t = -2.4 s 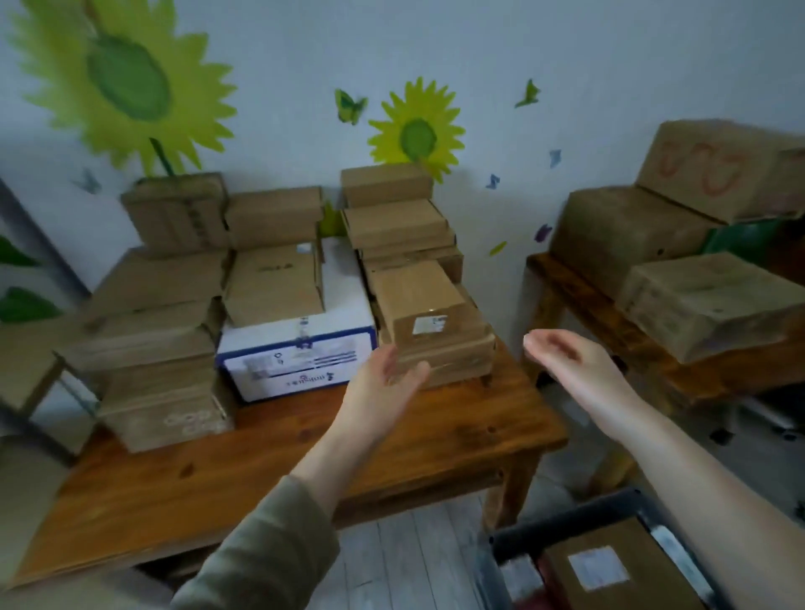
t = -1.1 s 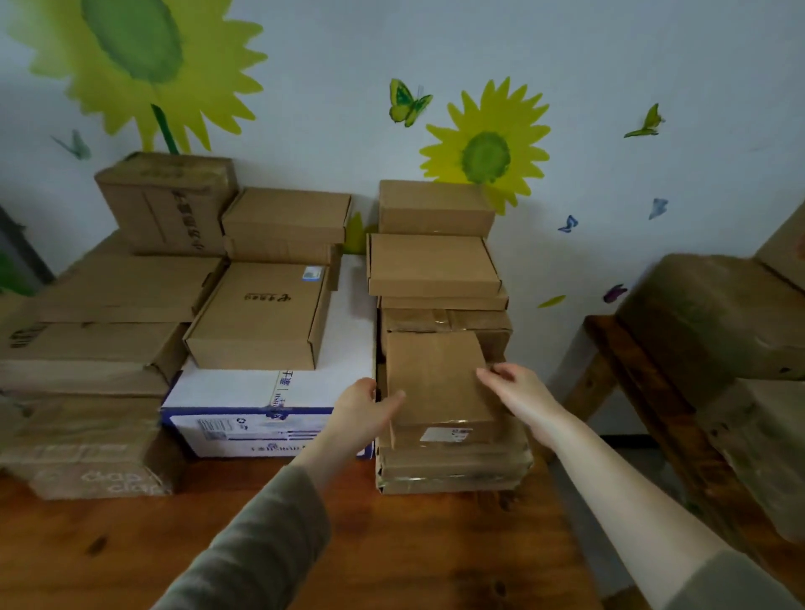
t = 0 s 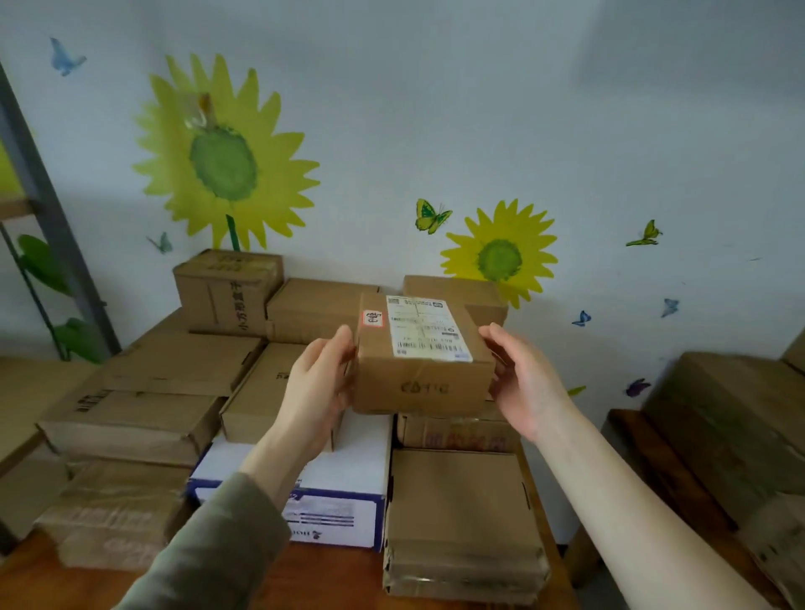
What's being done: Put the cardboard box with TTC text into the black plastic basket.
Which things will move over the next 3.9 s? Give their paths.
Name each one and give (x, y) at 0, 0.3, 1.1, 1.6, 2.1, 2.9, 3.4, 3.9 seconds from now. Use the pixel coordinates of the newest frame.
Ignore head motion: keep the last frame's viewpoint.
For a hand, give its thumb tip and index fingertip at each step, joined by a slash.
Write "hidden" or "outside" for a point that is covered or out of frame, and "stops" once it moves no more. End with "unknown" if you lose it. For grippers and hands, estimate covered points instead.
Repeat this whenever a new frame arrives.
small taped cardboard box with TTC text: (421, 352) (404, 362) (392, 390) (426, 432) (451, 570) outside outside outside
left hand: (350, 328)/(359, 346) (363, 345)/(350, 364) (300, 364)/(331, 395) (361, 387)/(372, 402) (397, 514)/(404, 506) outside outside outside
right hand: (483, 328)/(478, 331) (462, 351)/(460, 336) (450, 375)/(454, 360) (491, 408)/(491, 390) outside outside outside outside

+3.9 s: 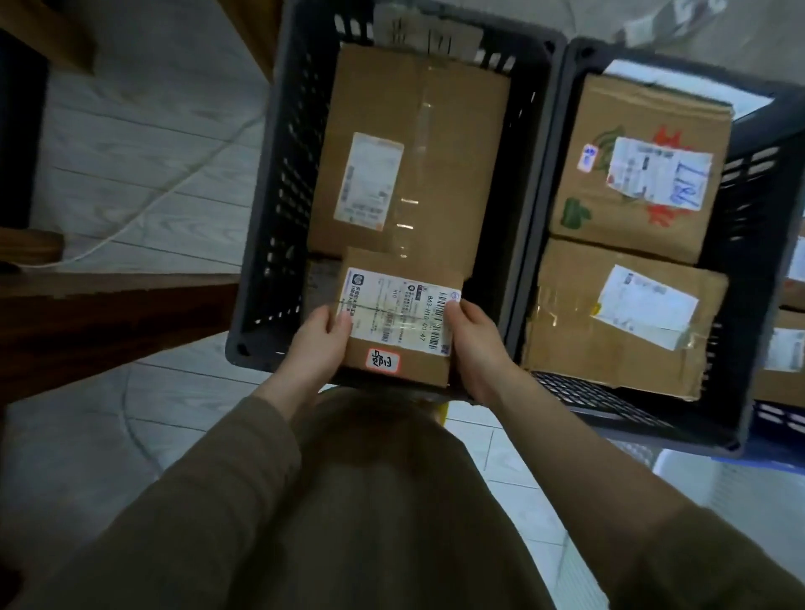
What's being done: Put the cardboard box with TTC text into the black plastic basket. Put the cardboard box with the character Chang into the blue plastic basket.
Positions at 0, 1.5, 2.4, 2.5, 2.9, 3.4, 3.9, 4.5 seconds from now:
small taped cardboard box with TTC text: (396, 317) (333, 292) (339, 301) stops
left hand: (343, 308)/(347, 305) (323, 317)/(311, 293) (328, 256)/(303, 245) (312, 241)/(286, 230) unknown
right hand: (449, 302)/(436, 300) (339, 307)/(363, 295) (408, 227)/(431, 221) (415, 193)/(442, 193) unknown

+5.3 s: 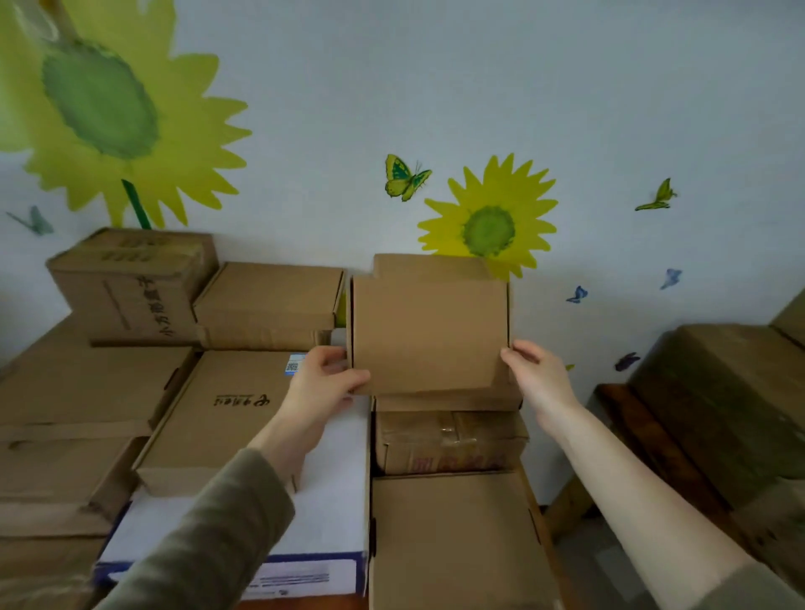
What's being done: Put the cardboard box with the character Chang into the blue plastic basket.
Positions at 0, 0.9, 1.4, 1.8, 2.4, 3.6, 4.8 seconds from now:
flat cardboard box with handwritten Chang character: (430, 335) (390, 344) (403, 375) (507, 544) outside hidden hidden
left hand: (368, 370)/(352, 352) (319, 368)/(310, 332) (350, 387)/(344, 358) (433, 552)/(439, 500) outside unknown
right hand: (505, 345)/(512, 337) (437, 321)/(434, 284) (453, 351)/(449, 320) (581, 573)/(581, 530) unknown

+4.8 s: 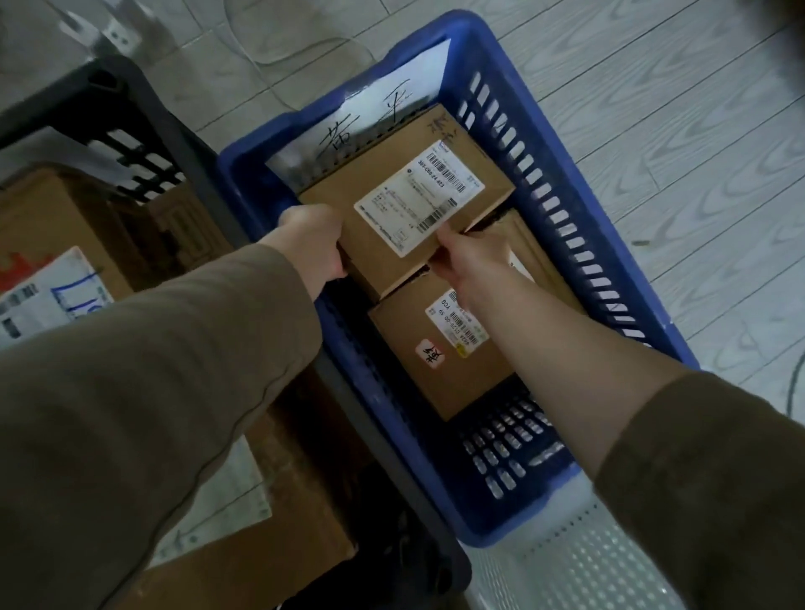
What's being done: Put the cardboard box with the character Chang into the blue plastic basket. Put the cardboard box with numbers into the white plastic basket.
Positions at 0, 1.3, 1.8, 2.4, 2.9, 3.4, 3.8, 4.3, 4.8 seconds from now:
left hand: (360, 220)/(344, 224) (304, 257)/(311, 242) unknown
right hand: (431, 226)/(434, 233) (428, 283)/(431, 253) unknown

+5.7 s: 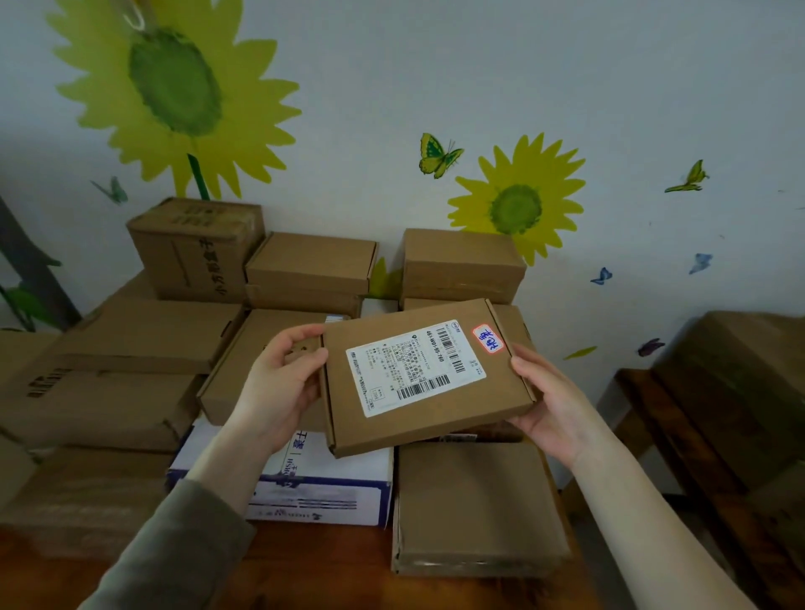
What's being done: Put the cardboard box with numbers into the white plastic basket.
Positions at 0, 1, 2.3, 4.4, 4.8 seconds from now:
flat cardboard box with shipping label and red-edged sticker: (425, 375) (465, 424) hidden hidden hidden
left hand: (324, 351)/(327, 327) (377, 417)/(378, 391) unknown
right hand: (506, 360)/(502, 343) (560, 448)/(556, 422) unknown

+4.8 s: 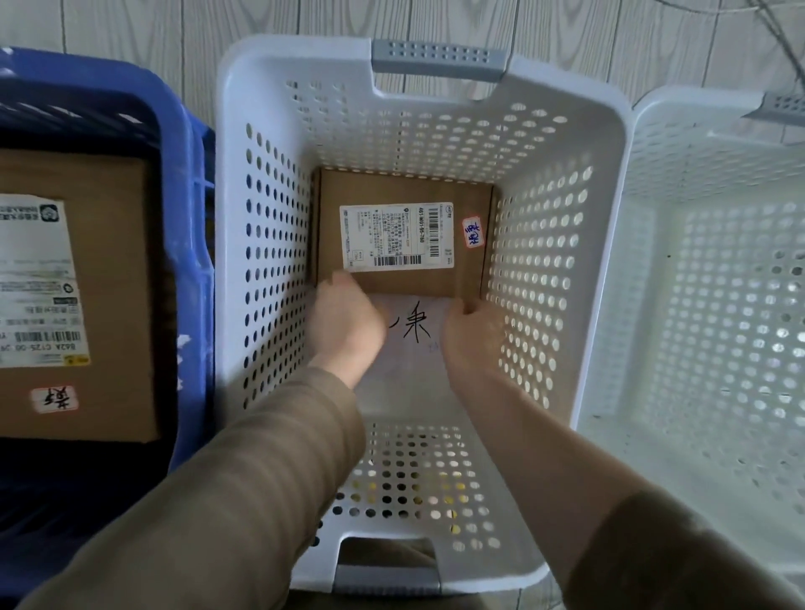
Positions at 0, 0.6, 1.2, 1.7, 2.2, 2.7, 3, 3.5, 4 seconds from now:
flat cardboard box with shipping label and red-edged sticker: (402, 234) (400, 235) (395, 255) (395, 255) hidden hidden hidden hidden hidden
left hand: (355, 298)/(348, 285) (393, 291)/(380, 259) unknown
right hand: (458, 301)/(453, 305) (449, 298)/(436, 276) unknown

